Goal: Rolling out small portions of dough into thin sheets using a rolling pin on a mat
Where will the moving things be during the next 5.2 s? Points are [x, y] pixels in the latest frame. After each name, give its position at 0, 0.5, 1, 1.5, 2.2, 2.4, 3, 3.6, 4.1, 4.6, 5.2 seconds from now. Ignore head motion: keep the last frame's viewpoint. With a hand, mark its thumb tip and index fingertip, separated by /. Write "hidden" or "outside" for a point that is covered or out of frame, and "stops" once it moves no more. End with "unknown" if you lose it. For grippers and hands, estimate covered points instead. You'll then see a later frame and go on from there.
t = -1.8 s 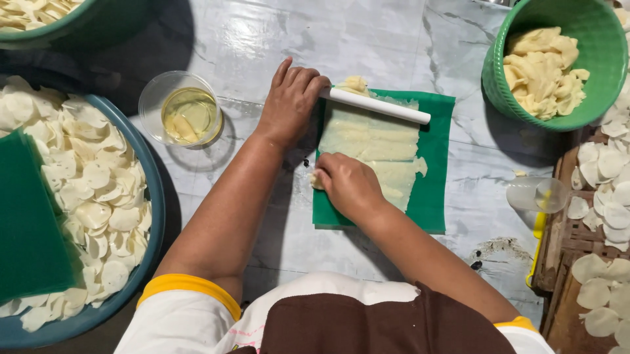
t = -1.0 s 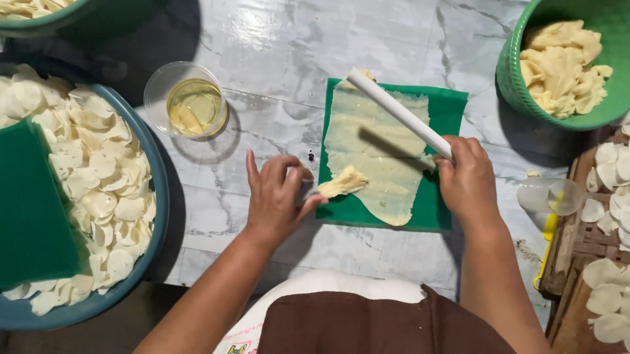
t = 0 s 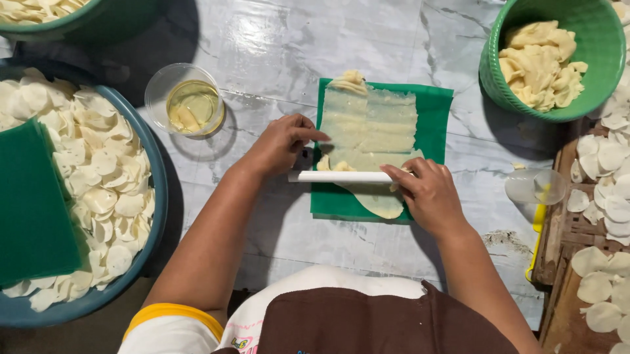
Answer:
white rolling pin: [352, 177] [358, 170] [355, 178] [354, 184] [361, 211] [364, 212] [357, 172] [352, 168] [347, 174] [345, 182] [347, 182]
left hand: [304, 139]/[326, 138] [312, 132]/[300, 101] [325, 131]/[308, 99] [313, 143]/[294, 111] [311, 207]/[302, 173] [309, 206]/[304, 171] [312, 151]/[303, 120] [307, 125]/[298, 89] [305, 140]/[296, 108] [304, 152]/[293, 118] [304, 167]/[297, 133]
right hand: [399, 185]/[384, 170] [371, 169]/[382, 138] [371, 158]/[384, 129] [366, 168]/[380, 135] [368, 222]/[373, 197] [379, 221]/[370, 201] [365, 176]/[375, 147] [376, 135]/[390, 105] [366, 151]/[381, 121] [367, 163]/[380, 134] [372, 189]/[366, 174]

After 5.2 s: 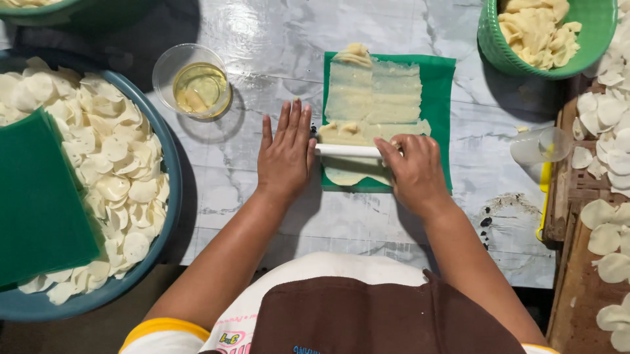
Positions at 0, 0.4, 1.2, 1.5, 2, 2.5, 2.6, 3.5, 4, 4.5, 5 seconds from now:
white rolling pin: [360, 151] [350, 123] [350, 129] [350, 139] [349, 154] [352, 187] [361, 175] [353, 93] [358, 70] [351, 54] [351, 50]
left hand: [316, 140]/[308, 107] [311, 87]/[300, 51] [311, 104]/[302, 67] [308, 91]/[292, 53] [309, 103]/[288, 66] [298, 189]/[308, 168] [293, 170]/[308, 151] [318, 65]/[301, 30] [323, 25]/outside [329, 1]/outside outside
right hand: [385, 157]/[378, 143] [365, 108]/[379, 79] [367, 126]/[380, 93] [384, 106]/[398, 76] [383, 123]/[397, 93] [377, 200]/[370, 177] [386, 185]/[377, 166] [371, 84]/[388, 49] [376, 47]/[394, 12] [370, 10]/outside [369, 1]/outside

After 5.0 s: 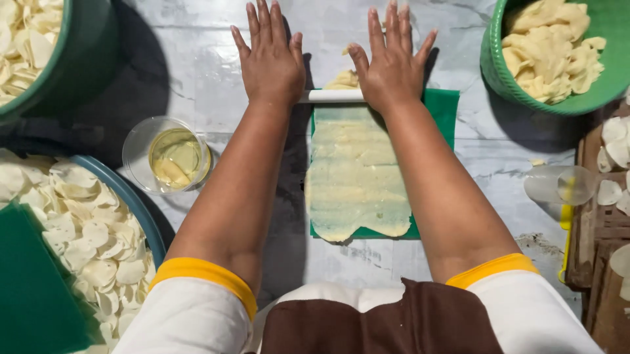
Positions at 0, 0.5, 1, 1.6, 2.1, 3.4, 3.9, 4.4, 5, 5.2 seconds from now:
white rolling pin: [337, 95] [340, 94] [347, 96] [338, 120] [338, 118] [385, 251] stops
small dough scrap: [345, 80] [347, 81] [448, 135] [438, 206] [428, 189] [447, 190] stops
left hand: [297, 35]/[273, 3] [293, 28]/outside [296, 32]/[270, 3] [328, 134]/[331, 115] [330, 122]/[337, 111] [364, 257]/[387, 242] stops
right hand: [350, 45]/[371, 10] [351, 82]/[343, 70] [464, 136]/[445, 119] [451, 223]/[436, 197] [452, 211]/[439, 184] [600, 65]/[606, 45] [564, 30]/[585, 33] [569, 33]/[591, 14] [525, 77]/[551, 45] [548, 61]/[559, 50]

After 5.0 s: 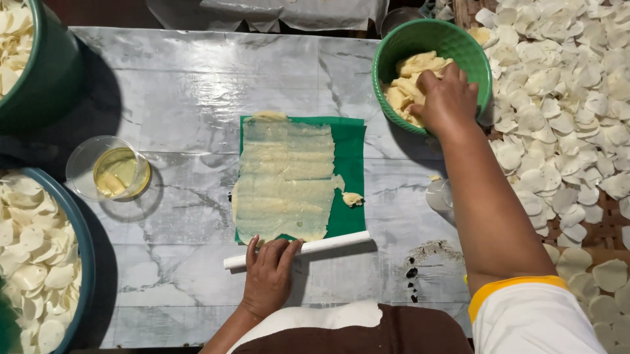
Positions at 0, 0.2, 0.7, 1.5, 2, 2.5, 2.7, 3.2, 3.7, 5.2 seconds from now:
white rolling pin: [297, 250] [297, 250] [296, 250] [297, 250] [296, 250] [296, 249] [296, 248] [294, 248] [285, 228] [349, 198]
elongated dough piece: hidden hidden hidden [476, 67] [461, 82] [351, 178] [347, 199] [346, 210] [336, 194] [348, 188]
left hand: [279, 257]/[298, 240] [279, 256]/[298, 240] [277, 258]/[297, 241] [277, 258]/[297, 241] [278, 258]/[297, 240] [287, 256]/[298, 239] [284, 255]/[297, 238] [285, 254]/[298, 239] [277, 229]/[286, 218] [313, 199]/[310, 173]
right hand: [409, 108]/[423, 85] [424, 97]/[430, 89] [416, 106]/[418, 96] [479, 91]/[497, 72] [471, 100]/[479, 79] [366, 194]/[365, 172] [363, 213]/[354, 186] [354, 197]/[356, 191] [363, 204]/[359, 195] [373, 206]/[362, 189]

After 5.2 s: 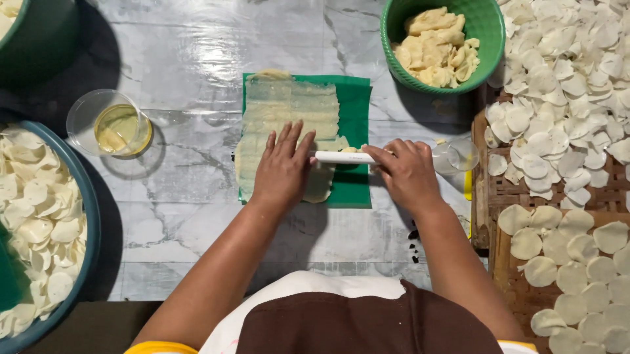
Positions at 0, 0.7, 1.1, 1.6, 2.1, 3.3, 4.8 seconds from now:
white rolling pin: [352, 157] [356, 154] [357, 157] [354, 161] [353, 170] [346, 194] [344, 165]
left hand: [316, 158]/[313, 131] [324, 149]/[318, 121] [322, 146]/[314, 116] [321, 153]/[313, 122] [309, 156]/[311, 119] [319, 167]/[305, 135] [319, 133]/[306, 101]
right hand: [377, 167]/[366, 150] [380, 164]/[376, 136] [383, 172]/[377, 150] [377, 173]/[387, 144] [384, 180]/[379, 160] [375, 207]/[370, 187] [375, 153]/[386, 135]

